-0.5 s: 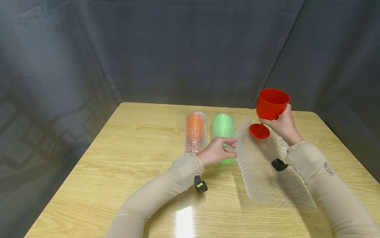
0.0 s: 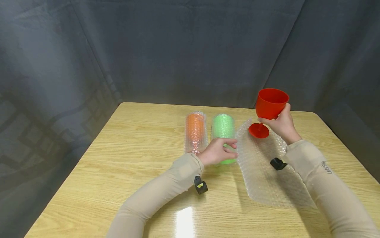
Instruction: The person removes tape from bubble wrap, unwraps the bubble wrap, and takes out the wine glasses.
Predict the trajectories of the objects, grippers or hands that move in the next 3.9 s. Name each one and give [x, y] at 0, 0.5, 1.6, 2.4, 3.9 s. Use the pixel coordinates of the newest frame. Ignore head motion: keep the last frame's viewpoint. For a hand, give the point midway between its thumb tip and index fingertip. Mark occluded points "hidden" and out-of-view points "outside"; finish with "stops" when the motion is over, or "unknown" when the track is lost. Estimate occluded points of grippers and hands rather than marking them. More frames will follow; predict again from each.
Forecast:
red plastic wine glass: [269, 109] [268, 108] [264, 106] [265, 107] [259, 108]
right hand: [273, 109] [272, 108] [268, 106] [269, 107] [265, 108]

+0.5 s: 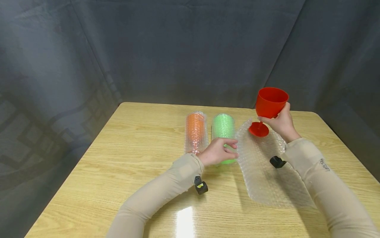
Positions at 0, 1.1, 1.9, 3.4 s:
red plastic wine glass: [268, 108] [265, 106] [265, 107] [260, 108]
right hand: [273, 108] [268, 106] [270, 106] [265, 108]

